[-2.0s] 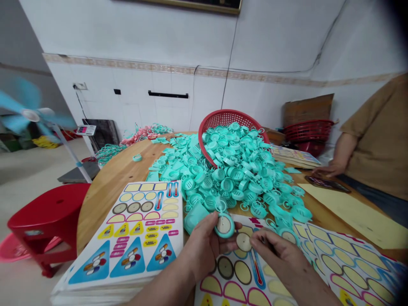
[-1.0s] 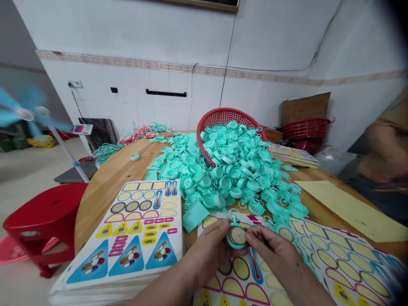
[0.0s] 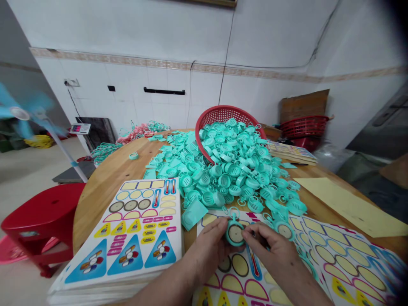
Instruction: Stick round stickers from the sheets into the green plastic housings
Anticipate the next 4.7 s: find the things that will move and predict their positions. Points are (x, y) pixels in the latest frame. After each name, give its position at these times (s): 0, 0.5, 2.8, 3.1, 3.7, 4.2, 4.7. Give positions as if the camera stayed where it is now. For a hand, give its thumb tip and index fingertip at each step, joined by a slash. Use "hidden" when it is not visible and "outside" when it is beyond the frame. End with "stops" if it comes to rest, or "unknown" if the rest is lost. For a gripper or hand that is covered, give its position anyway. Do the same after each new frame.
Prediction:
green round plastic housing: (235, 234) (235, 233) (236, 228) (233, 230) (238, 234) (282, 250) (247, 210)
round beige dial sticker: (236, 234) (236, 233) hidden hidden (239, 234) (283, 250) (247, 210)
left hand: (229, 219)/(234, 221) (230, 219)/(236, 223) (236, 251)/(230, 231) (240, 229)/(241, 223) (195, 197)/(198, 196) (200, 198)/(200, 196) (203, 202)/(204, 200)
right hand: (244, 231)/(244, 239) (244, 231)/(245, 239) (240, 236)/(233, 232) (238, 230)/(231, 232) (240, 228)/(237, 221) (289, 247)/(279, 237) (263, 214)/(256, 211)

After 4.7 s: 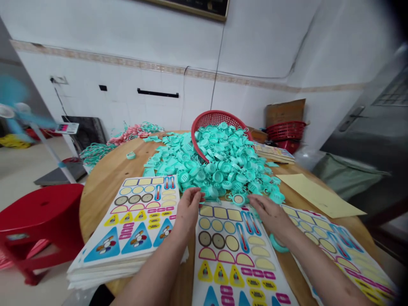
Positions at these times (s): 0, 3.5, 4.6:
left hand: (202, 192)/(201, 191) (210, 195)/(214, 192) (211, 194)/(212, 197)
right hand: (250, 200)/(244, 200) (235, 202)/(230, 204) (227, 219)/(225, 220)

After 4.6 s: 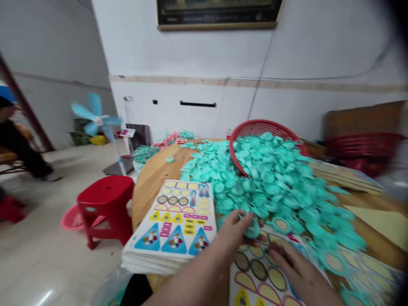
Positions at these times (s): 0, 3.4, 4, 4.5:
round beige dial sticker: hidden (269, 253) (265, 246) (269, 245)
right hand: (273, 250)/(268, 249) (276, 254)/(283, 257) (289, 246)/(279, 241) (280, 244)/(276, 254)

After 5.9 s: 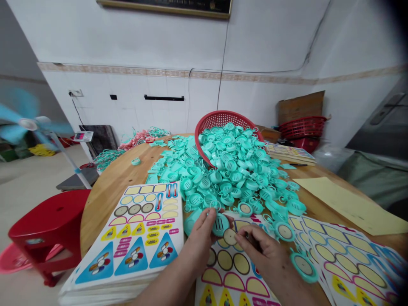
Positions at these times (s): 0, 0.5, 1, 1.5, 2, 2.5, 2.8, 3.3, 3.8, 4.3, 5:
round beige dial sticker: (230, 236) (227, 239) (232, 236) (239, 237) (234, 231) (236, 230) (239, 231) (242, 230) (237, 233) (241, 242) (248, 231)
left hand: (215, 208)/(223, 211) (220, 213)/(221, 215) (216, 207)/(218, 213) (238, 230)/(227, 216) (234, 228)/(223, 218) (234, 226)/(223, 217) (238, 230)/(225, 220) (239, 231)/(226, 220) (235, 231)/(224, 221) (242, 238)/(228, 227) (231, 219)/(232, 217)
right hand: (236, 234)/(239, 242) (234, 237)/(238, 249) (239, 235)/(242, 245) (244, 235)/(248, 245) (245, 230)/(239, 229) (243, 232)/(242, 237) (245, 232)/(246, 239) (248, 230)/(248, 237) (247, 231)/(242, 229) (247, 237)/(247, 244) (254, 229)/(255, 234)

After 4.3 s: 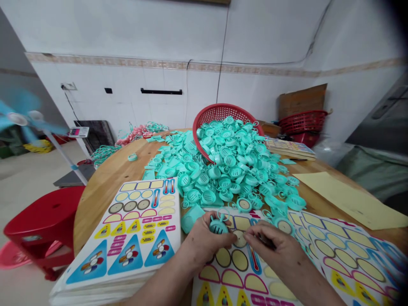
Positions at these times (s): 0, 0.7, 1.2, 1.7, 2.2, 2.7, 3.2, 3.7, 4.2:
green round plastic housing: (218, 227) (225, 226) (232, 231) (236, 233) (235, 233) (235, 234) (235, 234) (234, 234) (236, 238)
round beige dial sticker: (240, 239) (247, 228) (241, 233) (238, 234) (237, 233) (236, 233) (236, 233) (234, 233) (236, 237)
left hand: (241, 236)/(227, 223) (230, 216)/(230, 213) (225, 213)/(236, 217) (228, 215)/(237, 220) (229, 217)/(236, 223) (230, 217)/(237, 224) (230, 217)/(238, 224) (229, 217)/(238, 223) (232, 219)/(242, 222)
right hand: (246, 233)/(246, 241) (254, 226)/(254, 231) (247, 230)/(247, 237) (245, 230)/(244, 237) (243, 231)/(244, 239) (243, 232)/(242, 238) (243, 232)/(242, 237) (244, 236)/(240, 236) (238, 229)/(242, 221)

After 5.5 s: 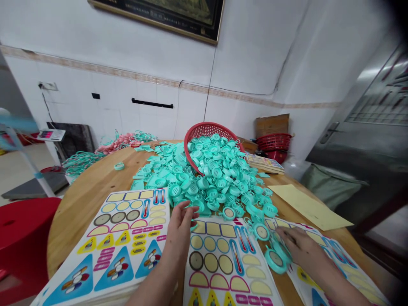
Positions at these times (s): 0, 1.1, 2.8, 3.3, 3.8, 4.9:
green round plastic housing: (278, 241) (285, 248) stops
green round plastic housing: hidden (215, 225) (201, 233) (201, 233) (201, 234) (219, 233)
round beige dial sticker: hidden (209, 241) (209, 241) (204, 247) (199, 253) (222, 232)
left hand: (193, 206)/(190, 203) (211, 215)/(208, 219) (199, 217)/(200, 224) (200, 219)/(202, 229) (201, 218)/(202, 229) (208, 216)/(222, 219)
right hand: (275, 229)/(271, 233) (226, 218)/(222, 221) (208, 252)/(207, 256) (208, 253)/(206, 257) (204, 256)/(206, 257) (229, 234)/(235, 237)

